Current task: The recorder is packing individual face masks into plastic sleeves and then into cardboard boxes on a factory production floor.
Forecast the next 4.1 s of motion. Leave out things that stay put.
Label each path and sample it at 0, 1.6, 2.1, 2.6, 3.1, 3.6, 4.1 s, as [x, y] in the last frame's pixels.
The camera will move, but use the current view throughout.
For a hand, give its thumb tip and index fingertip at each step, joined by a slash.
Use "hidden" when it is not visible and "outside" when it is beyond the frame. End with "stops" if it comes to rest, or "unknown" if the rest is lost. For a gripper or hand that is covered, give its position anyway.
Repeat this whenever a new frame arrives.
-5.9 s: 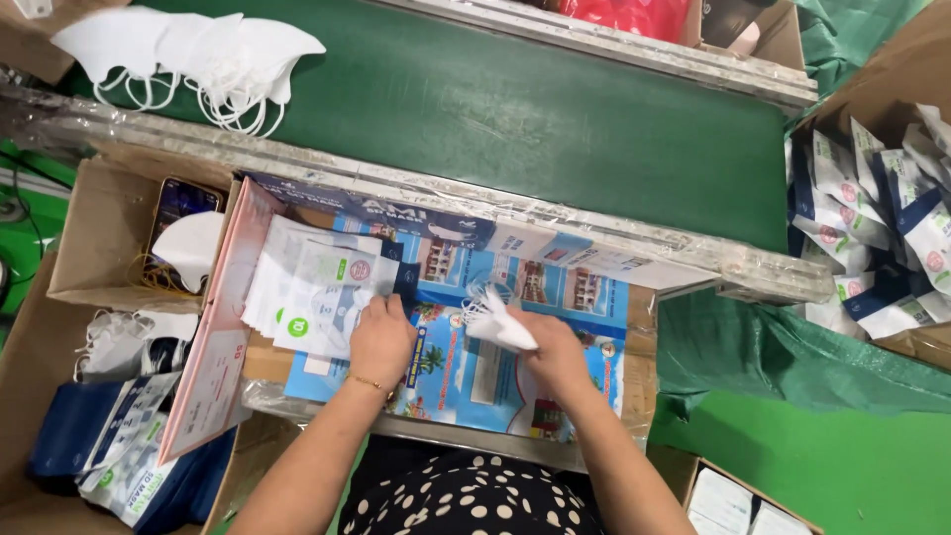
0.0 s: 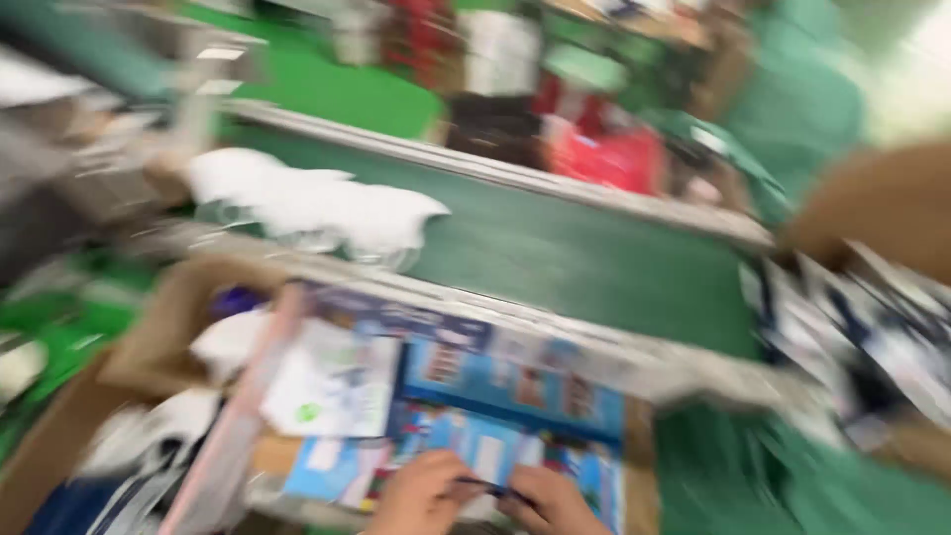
stack of white masks: [389, 217] [389, 217] [389, 217] [389, 217] [479, 173] [529, 310] [559, 431]
white and navy mask pouch: [483, 502] [929, 362] stops
right hand: [511, 508]/[525, 502] [530, 461]/[534, 453] [530, 461]/[534, 447] [538, 447]/[543, 435] [526, 447]/[529, 436] [614, 397]/[613, 362] [562, 460]/[594, 405]

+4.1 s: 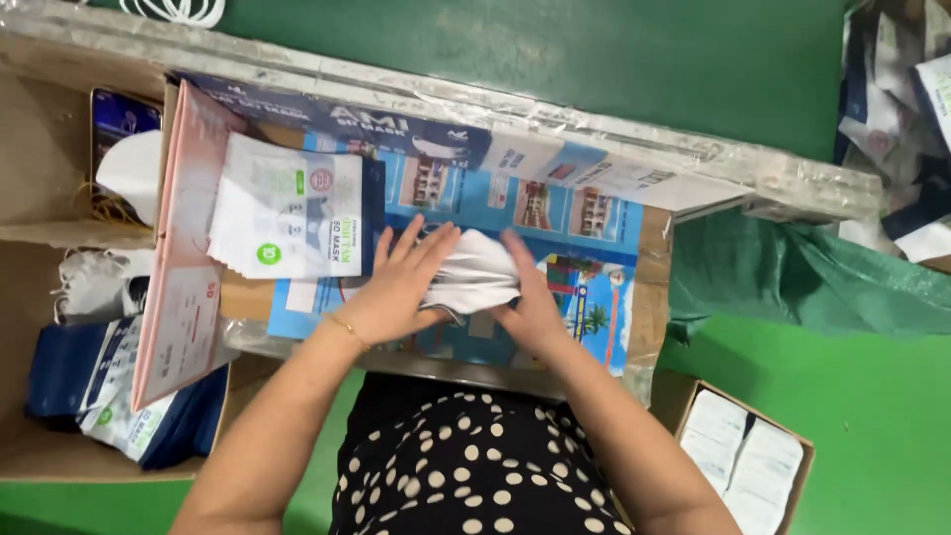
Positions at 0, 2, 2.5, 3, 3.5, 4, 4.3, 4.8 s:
white and navy mask pouch: [305, 215] hidden hidden [444, 341] [452, 348] [463, 301] [467, 278] [926, 120]

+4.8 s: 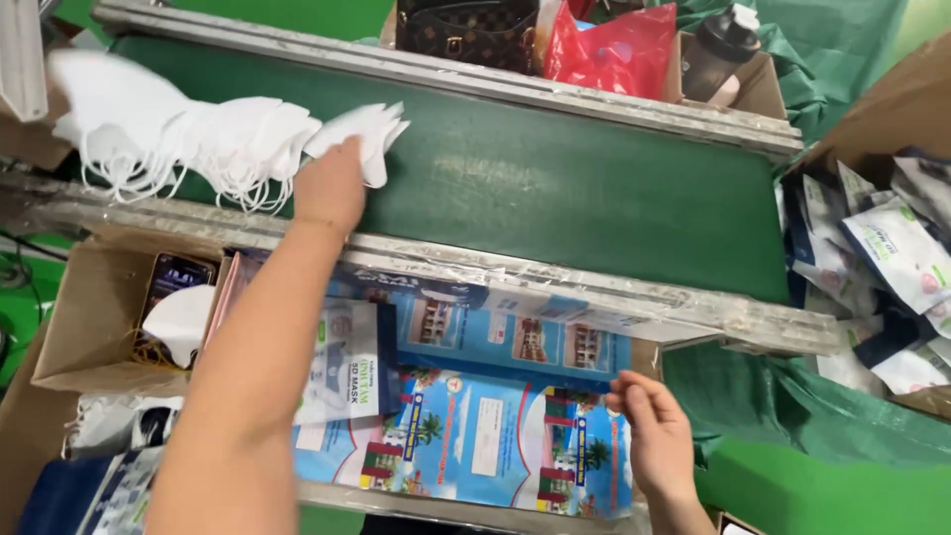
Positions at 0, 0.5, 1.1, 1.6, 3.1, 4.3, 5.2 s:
stack of white masks: [361, 138] [503, 409] [523, 443] [522, 459] [549, 421] [548, 403] [528, 403]
white and navy mask pouch: [345, 361] [345, 361] [345, 361] [345, 361] [345, 361] [394, 371] [460, 382]
left hand: [366, 178]/[361, 144] [477, 444]/[470, 356] [510, 454]/[513, 382] [497, 476]/[521, 433] [542, 456]/[551, 396] [451, 409]/[451, 382] [492, 430]/[483, 422]
right hand: [638, 387]/[631, 368] [524, 426]/[547, 373] [526, 455]/[531, 418] [510, 479]/[513, 441] [547, 430]/[535, 408] [562, 411]/[556, 389] [528, 411]/[535, 399]

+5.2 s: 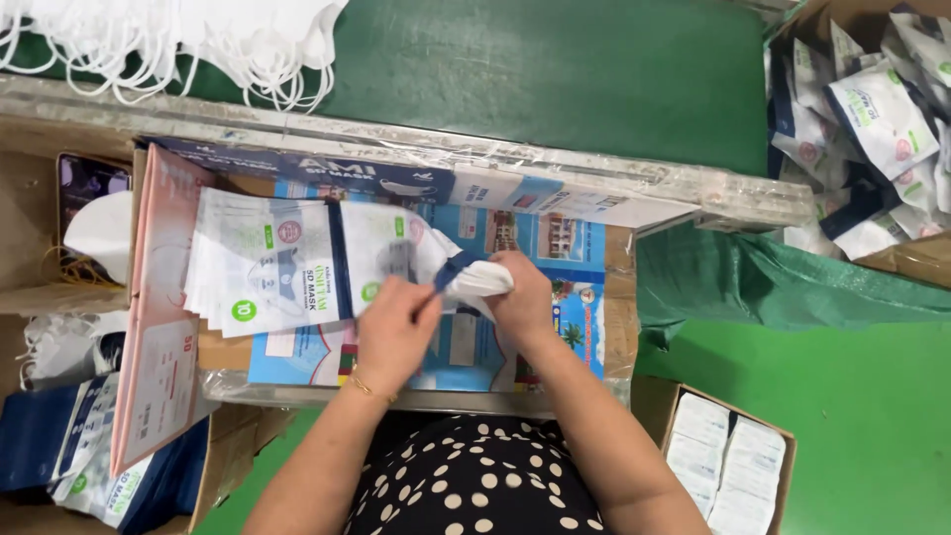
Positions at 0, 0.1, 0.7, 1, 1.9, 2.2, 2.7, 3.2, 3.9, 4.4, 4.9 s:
stack of white masks: [275, 37] [275, 37] [275, 37] [275, 37] [275, 37] outside [389, 85] [442, 285] [426, 294] [470, 370] [404, 308]
white and navy mask pouch: [398, 256] [386, 273] [421, 331] [413, 305] [479, 279] [876, 98] stops
white and navy mask pouch: [282, 267] [282, 267] [282, 267] [282, 267] [282, 267] [282, 267] [282, 267] [282, 267] [282, 267] [249, 262] [332, 267]
left hand: [437, 302]/[428, 295] [441, 298]/[432, 295] [428, 298]/[422, 296] [405, 273]/[398, 271] [412, 254]/[406, 237] [319, 57]/outside [364, 148]/[369, 126] [429, 322]/[434, 239] [395, 303]/[408, 251] [327, 264]/[314, 244] [400, 263]/[384, 269]
right hand: [474, 284]/[481, 271] [468, 290]/[475, 274] [452, 348]/[442, 334] [448, 319]/[442, 306] [561, 282]/[557, 284] [626, 234]/[611, 226] [508, 246]/[526, 177] [449, 317]/[477, 241] [453, 305]/[448, 270] [522, 334]/[518, 332] [422, 312]/[430, 288]

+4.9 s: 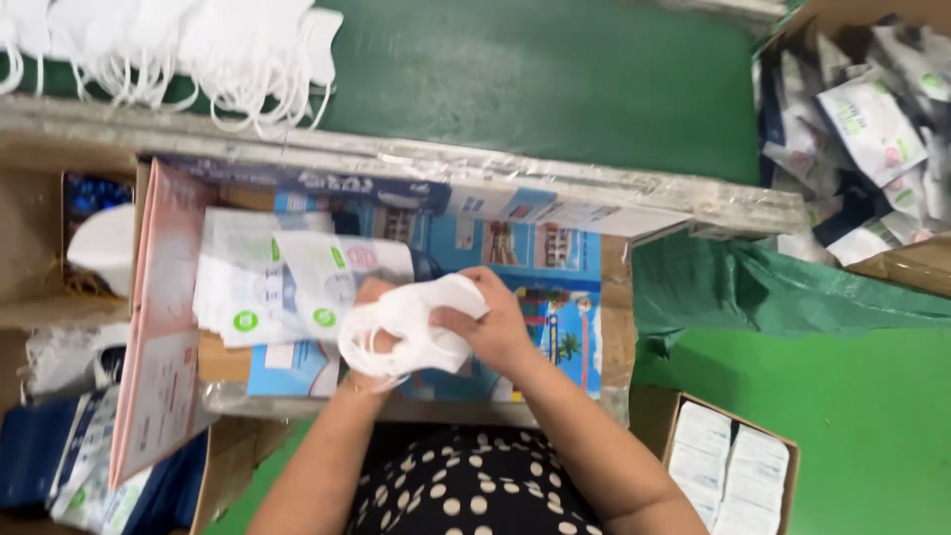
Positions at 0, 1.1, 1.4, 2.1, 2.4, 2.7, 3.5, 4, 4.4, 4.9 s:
stack of white masks: [260, 48] [260, 48] [260, 48] [242, 21] [340, 18] [517, 263] [481, 297] [467, 319] [703, 341] [497, 291]
white and navy mask pouch: [349, 282] [442, 341] [451, 354] [886, 133] [927, 142] outside stops
white and navy mask pouch: [245, 279] [245, 279] [245, 279] [245, 279] [245, 279] [245, 279] [245, 279] [245, 279] [287, 251] [289, 273]
left hand: [408, 272]/[392, 278] [419, 286]/[409, 279] [431, 312]/[424, 299] [324, 100]/[269, 13] [314, 62]/[314, 44] [465, 291]/[458, 232] [453, 314]/[455, 243] [443, 315]/[460, 256] [361, 278]/[347, 242] [362, 258]/[347, 265]
right hand: [430, 321]/[438, 298] [449, 341]/[454, 313] [455, 331]/[457, 291] [713, 233]/[699, 221] [586, 269]/[583, 256] [517, 292]/[528, 263] [467, 311]/[483, 273] [455, 340]/[452, 294] [553, 302]/[547, 284] [498, 318]/[488, 302]

